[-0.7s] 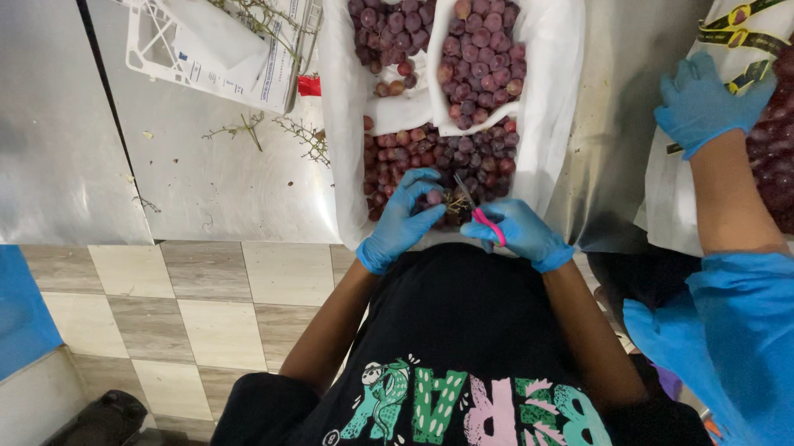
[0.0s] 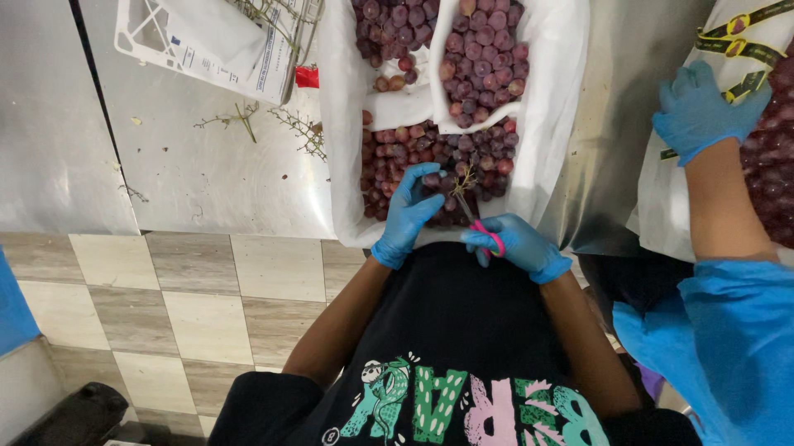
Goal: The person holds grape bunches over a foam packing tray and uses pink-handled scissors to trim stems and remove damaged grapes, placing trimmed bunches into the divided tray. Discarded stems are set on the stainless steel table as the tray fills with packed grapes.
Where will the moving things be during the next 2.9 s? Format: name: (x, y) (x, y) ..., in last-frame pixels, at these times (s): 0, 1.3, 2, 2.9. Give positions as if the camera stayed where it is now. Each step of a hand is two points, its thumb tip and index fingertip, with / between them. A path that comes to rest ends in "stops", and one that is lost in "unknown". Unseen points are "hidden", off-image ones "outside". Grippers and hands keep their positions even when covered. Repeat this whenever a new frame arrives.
pink-handled scissors: (478, 224) (452, 208) (476, 213) (468, 211)
left hand: (441, 202)/(437, 167) (432, 198)/(421, 164) (438, 179)/(434, 176) (444, 195)/(447, 188)
right hand: (467, 235)/(472, 250) (441, 218)/(452, 230) (461, 228)/(474, 235) (456, 226)/(468, 234)

